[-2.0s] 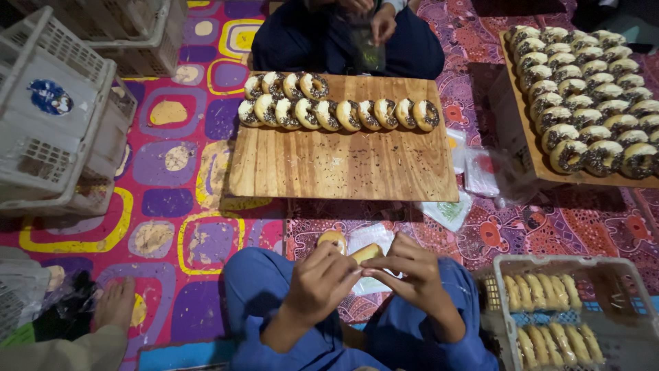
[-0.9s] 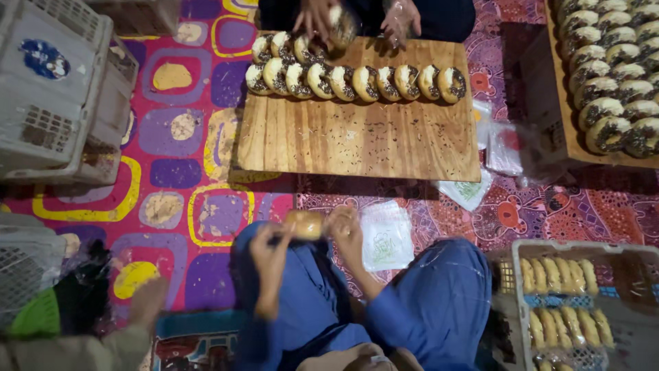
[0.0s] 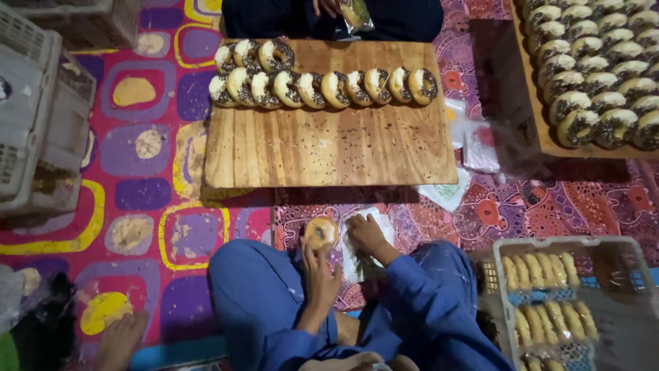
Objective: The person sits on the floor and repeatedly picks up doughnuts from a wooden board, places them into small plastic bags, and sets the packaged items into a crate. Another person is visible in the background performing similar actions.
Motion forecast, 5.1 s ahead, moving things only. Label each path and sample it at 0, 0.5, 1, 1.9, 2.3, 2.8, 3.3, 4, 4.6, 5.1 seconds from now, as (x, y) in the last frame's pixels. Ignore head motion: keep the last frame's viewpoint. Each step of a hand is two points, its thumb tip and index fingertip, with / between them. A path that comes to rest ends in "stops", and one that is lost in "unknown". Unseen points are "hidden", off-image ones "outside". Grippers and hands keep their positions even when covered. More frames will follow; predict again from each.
left hand: (338, 262)/(326, 244) (341, 260)/(334, 247) (319, 260)/(315, 249) (317, 257)/(314, 249) (318, 257)/(314, 248) (318, 256)/(314, 249) (317, 256)/(314, 247) (317, 256)/(314, 249) stops
right hand: (352, 233)/(348, 223) (365, 244)/(367, 245) (358, 262)/(360, 260) (363, 262)/(363, 258) (361, 262)/(362, 255) (358, 261)/(362, 257) (364, 256)/(362, 252) (359, 260)/(362, 256) (361, 263)/(361, 257) (357, 258)/(361, 256)

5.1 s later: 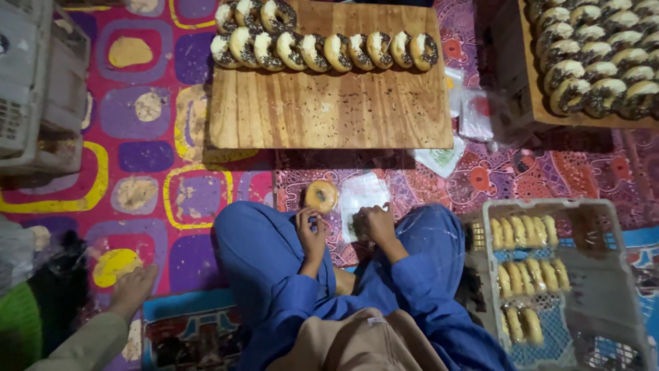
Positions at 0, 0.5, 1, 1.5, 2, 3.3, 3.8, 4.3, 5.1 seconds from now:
chocolate and cheese doughnut: (423, 52) (423, 52) (423, 52) (423, 52) (423, 52) (443, 83) (419, 117) (377, 188) (368, 184)
small plastic bag with green logo: hidden hidden (367, 203) (367, 203) (367, 203) (287, 195) (300, 204) (327, 180) (359, 179)
left hand: (320, 216)/(317, 209) (320, 215)/(317, 208) (320, 212)/(318, 206) (322, 213)/(320, 206) (337, 215)/(330, 203) (269, 176)/(271, 167) (280, 190)/(289, 185) (304, 163)/(312, 161) (340, 175)/(337, 144)
right hand: (357, 216)/(360, 214) (360, 221)/(359, 215) (364, 222)/(362, 215) (361, 217)/(364, 214) (364, 218)/(365, 216) (431, 89)/(480, 56) (406, 141)/(455, 100) (367, 209)/(430, 164) (357, 206)/(423, 170)

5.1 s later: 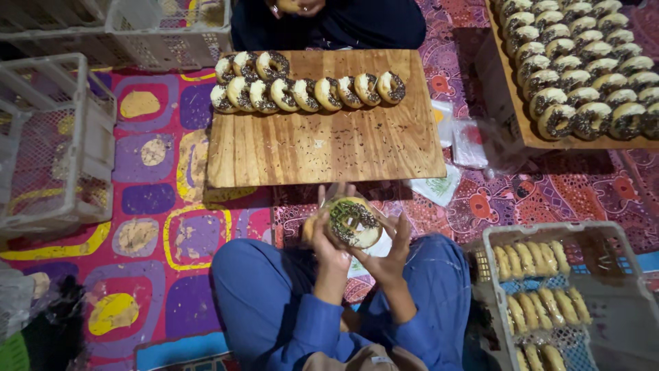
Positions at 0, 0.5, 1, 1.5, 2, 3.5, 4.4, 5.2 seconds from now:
chocolate and cheese doughnut: (354, 222) (342, 217) (371, 281) (362, 235) (298, 233) (315, 229) stops
chocolate and cheese doughnut: (390, 88) (390, 88) (390, 88) (390, 88) (390, 88) (390, 88) (398, 130) (348, 248)
small plastic bag with green logo: (348, 216) (337, 214) (371, 286) (357, 250) (296, 237) (317, 232) stops
small plastic bag with green logo: (366, 258) (366, 258) (366, 258) (366, 258) (366, 258) (273, 200) (285, 216) (313, 226)
left hand: (327, 214)/(325, 184) (344, 226)/(340, 188) (368, 238)/(367, 235) (355, 244)/(356, 235) (278, 217)/(277, 221) (257, 199)/(263, 197) (265, 216)/(275, 211) (294, 218)/(307, 211)
right hand: (345, 243)/(406, 205) (364, 244)/(401, 200) (390, 247)/(390, 205) (359, 246)/(362, 231) (315, 219)/(319, 220) (374, 113)/(381, 119) (388, 140)/(422, 105) (341, 261)/(396, 212)

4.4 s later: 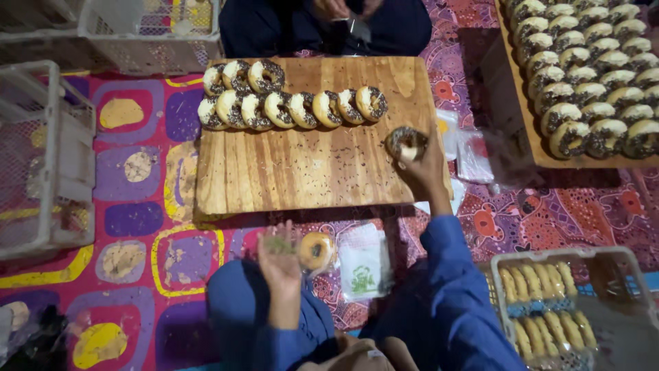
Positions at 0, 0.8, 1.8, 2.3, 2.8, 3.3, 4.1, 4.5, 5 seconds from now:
chocolate and cheese doughnut: (316, 250) (316, 250) (316, 250) (316, 250) (316, 250) (316, 250) (316, 250) (348, 282) (401, 334)
chocolate and cheese doughnut: (406, 145) (343, 306) (347, 304) (319, 274) (349, 343) (332, 331) (275, 297) (312, 250) (396, 354)
small plastic bag with green logo: (316, 253) (316, 253) (316, 253) (316, 253) (316, 253) (316, 253) (316, 253) (348, 283) (401, 333)
small plastic bag with green logo: (279, 245) (304, 268) (306, 314) (303, 309) outside (327, 370) (271, 302) (310, 253) (398, 355)
left hand: (259, 236)/(269, 230) (291, 237)/(305, 229) (294, 257)/(303, 229) (322, 267)/(310, 223) (342, 286)/(336, 272) (333, 337)/(333, 329) (263, 305)/(254, 315) (308, 232)/(310, 225) (386, 369)/(375, 276)
right hand: (395, 154)/(434, 117) (340, 301)/(403, 251) (340, 290)/(395, 239) (350, 282)/(391, 242) (366, 296)/(359, 253) (351, 299)/(350, 277) (297, 304)/(303, 310) (315, 249)/(340, 241) (386, 355)/(425, 292)

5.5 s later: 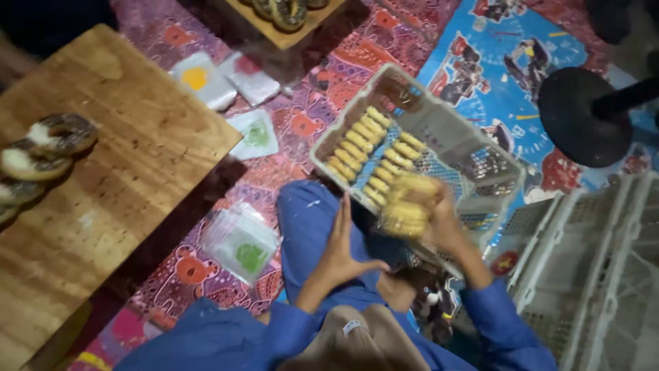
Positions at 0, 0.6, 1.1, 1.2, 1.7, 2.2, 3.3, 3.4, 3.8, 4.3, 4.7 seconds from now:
bagged doughnut: (413, 198) (439, 166) (446, 170) stops
bagged doughnut: (418, 187) (444, 159) (452, 161) stops
chocolate and cheese doughnut: (408, 210) (432, 176) (438, 177) stops
chocolate and cheese doughnut: (403, 224) (426, 185) (432, 186) stops
small plastic bag with green logo: (408, 210) (432, 176) (439, 177) stops
small plastic bag with green logo: (403, 224) (426, 186) (432, 186) stops
left hand: (382, 269)/(343, 203) (251, 245)/(246, 234) (237, 262)/(236, 253) (237, 263)/(237, 254) (238, 265)/(239, 257) (240, 268)/(241, 260) (235, 277)/(237, 269) (236, 276)/(238, 269) (239, 276)/(241, 268) stops
right hand: (407, 219)/(422, 187) (421, 181)/(441, 157) (441, 203)/(417, 215) (440, 202)/(413, 214) (465, 190)/(447, 191) (459, 183)/(433, 179) (411, 176)/(385, 187) (415, 176)/(388, 186) (414, 174)/(393, 182) (416, 171)/(391, 174) (424, 168)/(402, 172)

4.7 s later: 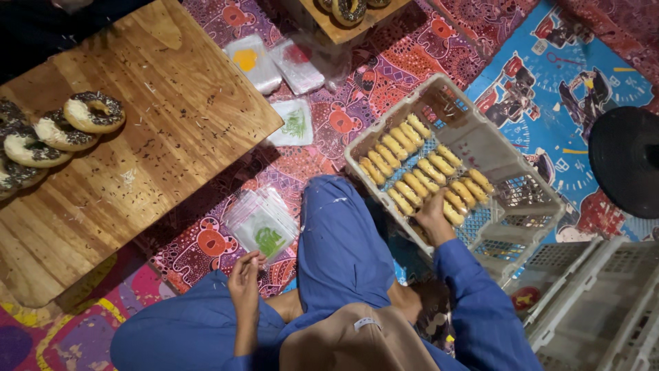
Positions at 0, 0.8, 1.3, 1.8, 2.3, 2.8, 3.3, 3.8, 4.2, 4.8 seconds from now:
chocolate and cheese doughnut: (95, 111) (95, 111) (95, 111) (95, 111) (95, 111) (95, 111) (125, 128) (156, 155) (184, 280) (146, 289)
small plastic bag with green logo: (265, 231) (265, 231) (265, 231) (265, 231) (259, 237) (218, 263) (112, 316) (154, 296) (161, 295) (121, 308)
left hand: (255, 260)/(257, 252) (260, 262)/(263, 255) (261, 258)/(264, 251) (241, 272)/(241, 265) (118, 327)/(109, 328) (167, 267)/(157, 243) (90, 326)/(94, 309) (125, 313)/(136, 290) (145, 305)/(135, 275) (143, 315)/(131, 267)
right hand: (450, 182)/(426, 182) (446, 178)/(423, 184) (464, 214)/(433, 225) (401, 208)/(401, 197) (255, 242)/(253, 235) (217, 229)/(211, 196) (126, 145)/(110, 84) (134, 186)/(135, 132) (166, 319)/(143, 257) (198, 304)/(152, 260)

